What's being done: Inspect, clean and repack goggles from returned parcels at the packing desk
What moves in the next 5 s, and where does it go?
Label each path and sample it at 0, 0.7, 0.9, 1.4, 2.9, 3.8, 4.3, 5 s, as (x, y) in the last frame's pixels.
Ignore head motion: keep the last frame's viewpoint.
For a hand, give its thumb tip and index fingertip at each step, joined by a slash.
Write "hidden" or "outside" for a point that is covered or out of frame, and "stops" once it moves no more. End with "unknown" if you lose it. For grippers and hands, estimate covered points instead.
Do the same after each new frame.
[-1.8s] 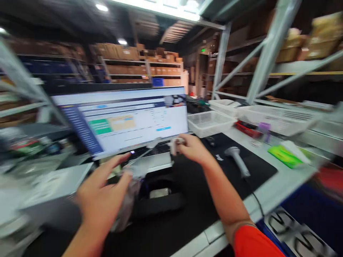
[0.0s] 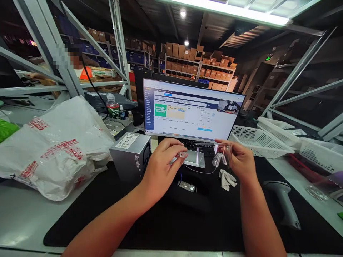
clear goggles: (204, 156) (203, 159) (203, 160) (198, 154) (211, 147) (239, 177) (223, 213) (205, 218)
grey pouch with blue drawstring: (164, 181) (164, 181) (164, 181) (164, 181) (173, 158) (184, 177) (191, 181) (179, 177)
left hand: (183, 153)/(189, 152) (183, 154)/(187, 154) (184, 155)/(190, 155) (184, 145)/(184, 145) (168, 169)/(171, 164) (191, 206)/(184, 195) (193, 180)/(191, 184) (194, 189)/(187, 194)
right hand: (220, 147)/(218, 147) (215, 153)/(211, 152) (216, 155)/(213, 154) (222, 153)/(216, 151) (234, 150)/(229, 148) (265, 186)/(259, 182) (244, 235)/(241, 231) (230, 240)/(217, 230)

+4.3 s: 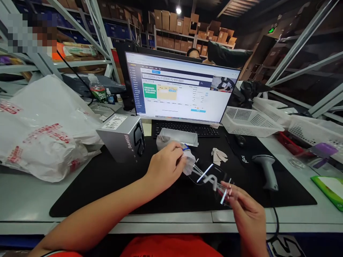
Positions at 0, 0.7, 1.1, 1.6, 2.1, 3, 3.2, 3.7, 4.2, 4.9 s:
clear goggles: (211, 181) (194, 186) (190, 182) (191, 168) (180, 182) (159, 181) (157, 187) (158, 195) (157, 193) (156, 191)
grey pouch with blue drawstring: (182, 157) (171, 153) (174, 160) (175, 154) (165, 159) (144, 171) (141, 173) (136, 178) (145, 177) (135, 171)
left hand: (183, 155)/(182, 160) (184, 163)/(177, 168) (182, 161)/(186, 168) (167, 147)/(170, 148) (166, 168)/(165, 178) (145, 192)/(146, 206) (148, 195)/(149, 208) (129, 186)/(130, 194) (153, 180)/(153, 186) (153, 178)/(162, 174)
right hand: (228, 196)/(225, 194) (216, 201)/(204, 194) (210, 200)/(200, 188) (206, 182)/(203, 178) (188, 196)/(184, 192) (177, 186)/(166, 180) (172, 188)/(165, 184) (176, 200)/(167, 193) (174, 197)/(164, 190) (165, 190)/(163, 191)

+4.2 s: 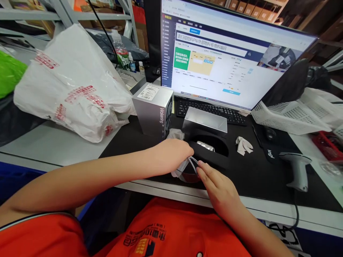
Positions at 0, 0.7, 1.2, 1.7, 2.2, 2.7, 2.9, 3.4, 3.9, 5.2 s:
clear goggles: (190, 170) (187, 168) (183, 161) hidden hidden hidden hidden hidden hidden hidden
grey pouch with blue drawstring: (178, 153) (176, 147) (174, 148) (173, 154) (167, 159) (171, 160) (172, 159) (176, 157) (173, 151) (172, 153)
left hand: (184, 157)/(183, 162) (190, 156)/(198, 154) (176, 171)/(172, 176) (176, 181)/(176, 189) (161, 175)/(161, 169) (160, 163)/(162, 167) (157, 159)/(158, 161) (165, 158)/(166, 162) (177, 161)/(178, 167) (180, 195)/(176, 205)
right hand: (207, 177)/(196, 169) (197, 169)/(193, 168) (189, 168)/(186, 169) (190, 166)/(188, 170) (183, 170)/(177, 169) (184, 173)/(178, 171) (186, 168)/(181, 167) (191, 170)/(184, 169) (182, 156)/(180, 152) (180, 171)/(179, 174)

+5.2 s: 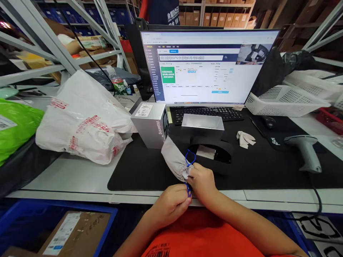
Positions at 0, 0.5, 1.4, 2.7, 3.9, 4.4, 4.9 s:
grey pouch with blue drawstring: (176, 160) (175, 167) (183, 163) (193, 166) (208, 172) (287, 153) (253, 156)
black zip glasses case: (210, 153) (210, 153) (210, 153) (210, 153) (210, 153) (212, 151) (204, 156)
left hand: (189, 198)/(188, 209) (163, 186)/(167, 199) (154, 169)/(158, 181) (162, 164)/(161, 172) (187, 175)/(190, 180) (200, 160)/(207, 152) (210, 178)/(216, 181)
right hand: (188, 176)/(187, 179) (193, 184)/(183, 172) (239, 174)/(235, 172) (246, 168)/(246, 169) (198, 173)/(188, 159) (278, 153)/(290, 131) unknown

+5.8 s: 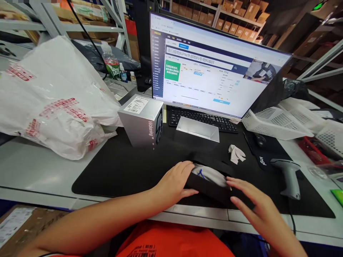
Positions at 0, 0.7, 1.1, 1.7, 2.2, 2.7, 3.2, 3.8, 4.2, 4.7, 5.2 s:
grey pouch with blue drawstring: (209, 175) (214, 175) (212, 185) hidden hidden hidden hidden hidden hidden hidden hidden
black zip glasses case: (209, 183) (215, 180) (215, 184) (206, 164) (193, 160) (183, 158) (209, 187) (228, 171) (298, 186) (229, 164) (201, 153)
open silver box tray: (198, 129) (198, 129) (198, 129) (198, 129) (198, 129) (198, 129) (198, 129) (198, 129) (204, 144) (194, 163) (197, 168)
left hand: (196, 192)/(197, 167) (200, 189)/(212, 155) (198, 187)/(209, 165) (198, 178)/(186, 143) (195, 170)/(193, 151) (183, 154)/(181, 143) (204, 209)/(209, 171) (206, 148)/(206, 134) (183, 151)/(184, 153) (185, 178)/(186, 180) (175, 162)/(177, 154)
right hand: (231, 199)/(225, 183) (226, 199)/(231, 183) (231, 204)/(231, 190) (214, 178)/(222, 157) (196, 191)/(207, 153) (198, 185)/(203, 198) (212, 142)/(219, 157) (237, 184)/(246, 159) (314, 200)/outside (247, 161)/(255, 152) (218, 159)/(222, 174)

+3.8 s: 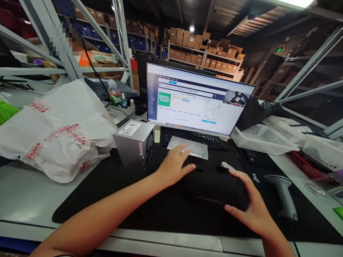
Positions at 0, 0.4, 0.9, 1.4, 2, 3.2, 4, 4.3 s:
black zip glasses case: (215, 188) (277, 199) (216, 181) (190, 171) (187, 171) (198, 175) (194, 179) (195, 179)
open silver box tray: (190, 148) (192, 161) (182, 181) (185, 186) (186, 188) (194, 184) stops
left hand: (194, 166)/(193, 152) (173, 170)/(173, 172) (173, 197)/(174, 200) (165, 181)/(166, 173) (167, 180)/(166, 164) (174, 193)/(172, 188) (174, 192)/(175, 181) (170, 178)/(161, 157)
right hand: (225, 202)/(231, 175) (289, 212)/(324, 193) (229, 176)/(239, 167) (206, 176)/(212, 192) (208, 171)/(209, 163) (221, 164)/(221, 159) (215, 180)/(214, 174) (201, 197)/(209, 186)

